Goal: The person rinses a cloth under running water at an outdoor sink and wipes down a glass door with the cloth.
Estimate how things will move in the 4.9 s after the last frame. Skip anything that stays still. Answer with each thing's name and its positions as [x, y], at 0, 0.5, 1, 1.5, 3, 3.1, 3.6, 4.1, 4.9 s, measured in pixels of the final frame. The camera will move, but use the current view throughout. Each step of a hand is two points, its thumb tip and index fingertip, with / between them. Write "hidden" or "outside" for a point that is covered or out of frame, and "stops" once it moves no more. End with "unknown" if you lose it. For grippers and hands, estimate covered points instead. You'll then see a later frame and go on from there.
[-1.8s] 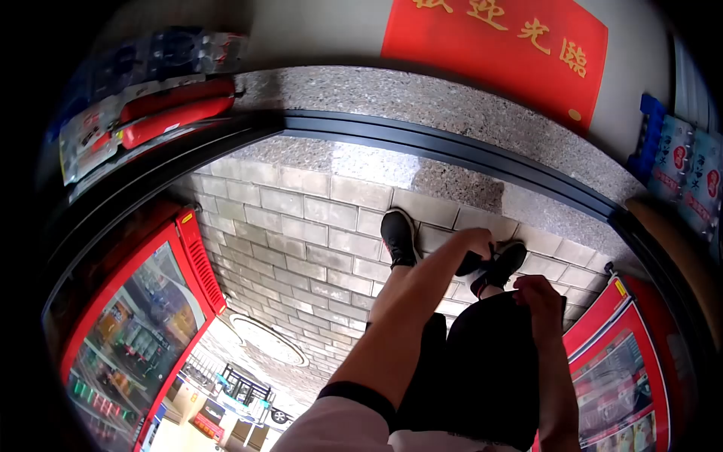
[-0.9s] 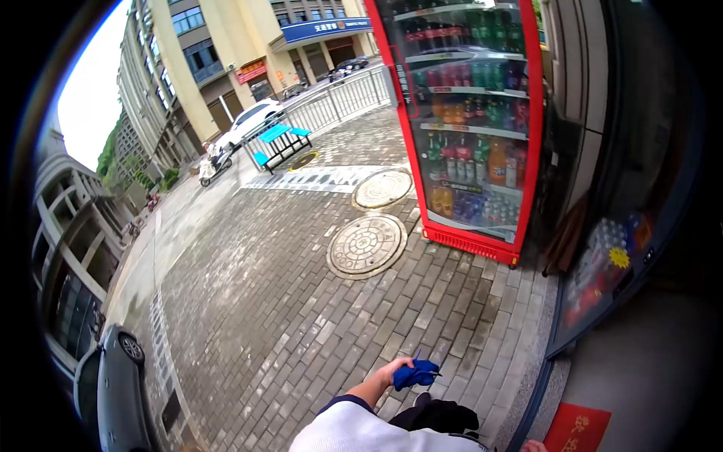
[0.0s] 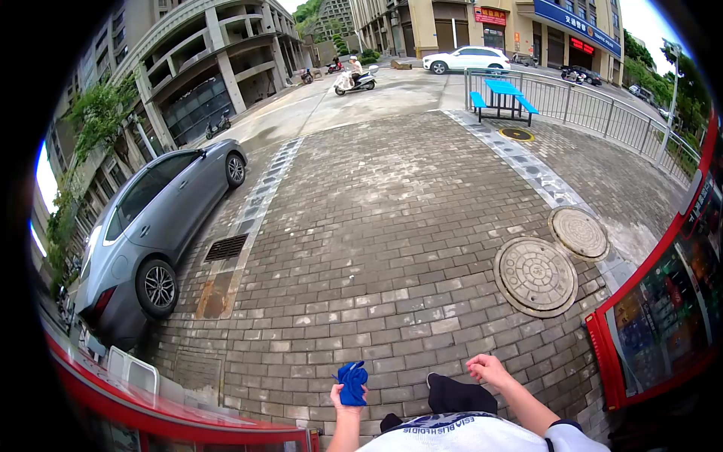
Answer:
blue cloth: [352, 383] [299, 376] [252, 374] [200, 342] [147, 397] [146, 401] stops
left hand: [339, 383]/[350, 371] [289, 382]/[291, 373] [246, 379]/[248, 373] [195, 346]/[197, 343] [141, 397]/[143, 401] [141, 406]/[143, 409] [136, 410]/[140, 410] [136, 409]/[139, 408] [139, 414]/[143, 414]
right hand: [471, 367]/[467, 365] [399, 284]/[397, 285] [274, 301]/[273, 304] [229, 297]/[229, 300] [146, 399]/[149, 403] [146, 401]/[147, 403] stops

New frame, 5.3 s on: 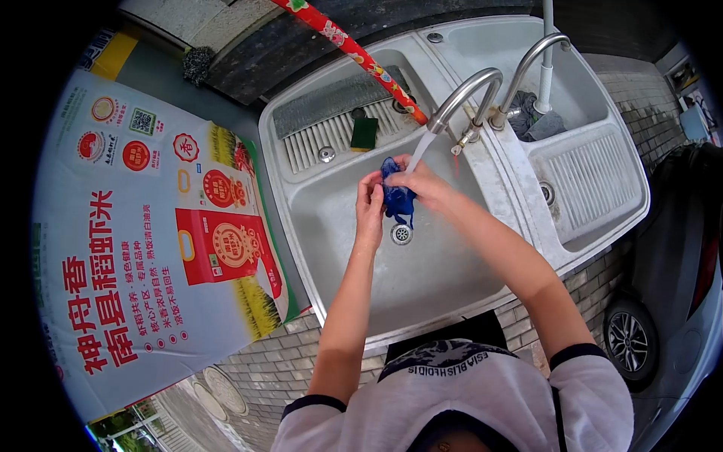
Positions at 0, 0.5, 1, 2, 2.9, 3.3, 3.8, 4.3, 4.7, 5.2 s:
blue cloth: [396, 192] [401, 202] [377, 215] [390, 194] [380, 177] [385, 195] [389, 192] [386, 199] [391, 199] [392, 193]
left hand: [381, 187]/[378, 173] [382, 200]/[380, 196] [362, 172]/[365, 175] [379, 168]/[391, 175] [362, 172]/[363, 162] [366, 185]/[388, 184] [375, 186]/[391, 181] [364, 199]/[379, 186] stops
right hand: [387, 182]/[387, 167] [388, 195]/[383, 177] [383, 200]/[384, 176] [363, 196]/[377, 203] [406, 181]/[400, 174] [359, 210]/[367, 197] [361, 204]/[372, 205] [358, 222]/[370, 215] [360, 224]/[371, 223] [362, 215]/[372, 215]

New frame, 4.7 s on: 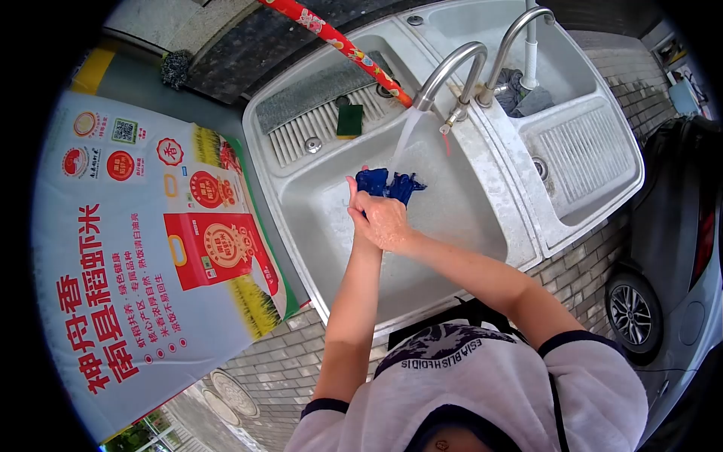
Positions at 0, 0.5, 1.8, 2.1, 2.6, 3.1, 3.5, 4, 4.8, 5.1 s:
blue cloth: [384, 185] [384, 178] [375, 187] [391, 175] [395, 184] [389, 194] [387, 170] [387, 169] [383, 160] [383, 158]
left hand: [349, 184]/[374, 170] [354, 183]/[374, 175] [368, 169]/[386, 166] [375, 180]/[379, 172] [378, 164]/[395, 161] [375, 168]/[389, 167] [380, 195]/[370, 186] [351, 158]/[356, 150] [365, 168]/[356, 165] [334, 157]/[341, 153]
right hand: [354, 213]/[365, 211] [355, 203]/[365, 202] [360, 160]/[371, 166] [386, 142]/[395, 143] [378, 148]/[391, 153] [363, 148]/[375, 156] [383, 164]/[375, 151] [386, 153]/[384, 139] [410, 168]/[408, 148] [406, 121]/[399, 126]

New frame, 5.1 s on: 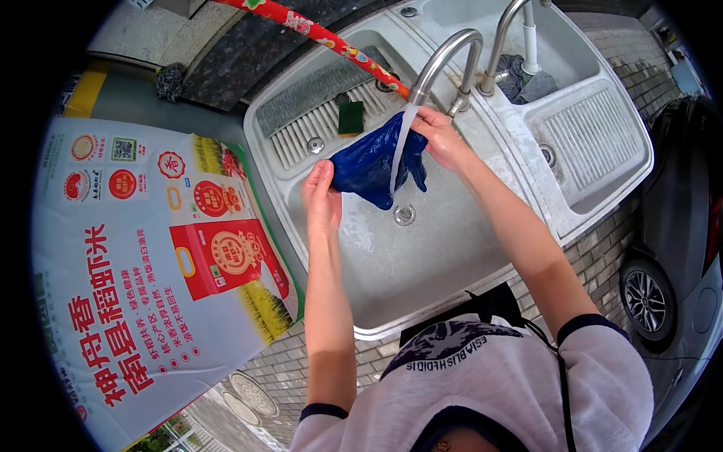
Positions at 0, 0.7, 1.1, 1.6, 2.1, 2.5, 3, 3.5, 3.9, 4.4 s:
blue cloth: [378, 162] [390, 157] [400, 194] [360, 179] [389, 171] [414, 185] [389, 184] [395, 196] [390, 197] [392, 178]
left hand: [329, 165]/[336, 159] [373, 152]/[382, 161] [380, 179]/[381, 182] [349, 156]/[356, 151] [370, 154]/[383, 155] [360, 152]/[374, 159] [352, 172]/[356, 175] [374, 154]/[385, 158] [368, 157]/[384, 164] [387, 152]/[388, 149]
right hand: [399, 122]/[393, 127] [356, 184]/[370, 185] [384, 160]/[397, 158] [347, 187]/[353, 178] [356, 182]/[369, 184] [347, 194]/[358, 191] [392, 140]/[394, 142] [354, 158]/[371, 160] [361, 156]/[376, 160] [400, 156]/[390, 174]

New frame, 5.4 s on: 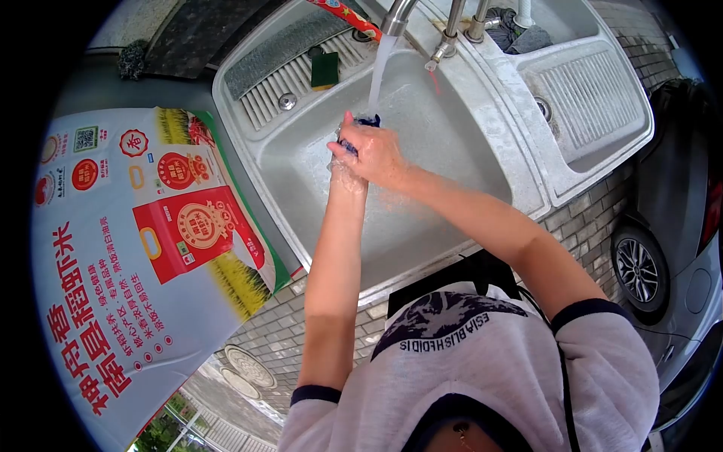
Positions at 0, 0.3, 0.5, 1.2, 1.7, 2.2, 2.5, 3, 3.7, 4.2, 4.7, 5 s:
blue cloth: [361, 128] [375, 127] [357, 131] [368, 128] [364, 125] [380, 130] [356, 140] [341, 137] [371, 120] [380, 123] [383, 122] [351, 154]
left hand: [343, 122]/[360, 116] [350, 114]/[363, 109] [330, 117]/[358, 115] [416, 110]/[401, 99] [331, 111]/[352, 105] [362, 110]/[377, 104] [334, 110]/[353, 104] [360, 111]/[375, 110] [365, 127]/[378, 130] [363, 108]/[379, 106] [363, 117]/[370, 106] [329, 146]/[342, 137]
right hand: [337, 152]/[344, 141] [371, 91]/[379, 94] [333, 155]/[334, 134] [341, 103]/[350, 104] [334, 98]/[344, 98] [358, 92]/[374, 97] [318, 180]/[331, 167] [309, 195]/[304, 175] [358, 87]/[359, 91] [370, 90]/[380, 93] [387, 98]/[400, 98] [344, 117]/[344, 125]

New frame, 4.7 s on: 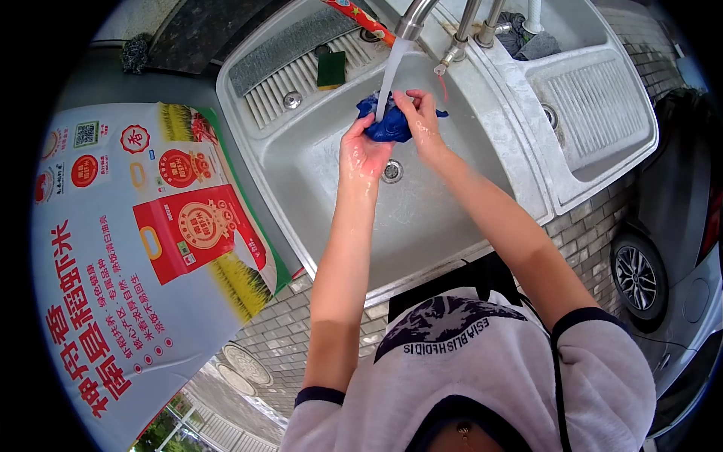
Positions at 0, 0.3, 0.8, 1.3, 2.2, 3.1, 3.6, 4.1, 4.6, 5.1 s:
blue cloth: [390, 120] [356, 152] [339, 255] [370, 187] [368, 92] [381, 110] [370, 123] [387, 103] [394, 120] [377, 121]
left hand: [370, 115]/[377, 104] [334, 143]/[347, 135] [331, 241]/[345, 232] [363, 178]/[360, 180] [363, 86]/[359, 71] [394, 121]/[379, 85] [356, 81]/[394, 75] [383, 100]/[391, 88] [418, 152]/[425, 151] [368, 114]/[367, 118]
right hand: [395, 95]/[408, 96] [350, 114]/[350, 122] [333, 263]/[334, 254] [369, 165]/[366, 162] [369, 80]/[371, 74] [365, 95]/[359, 105] [374, 142]/[360, 126] [379, 80]/[369, 82] [359, 112]/[360, 119] [388, 99]/[381, 91]

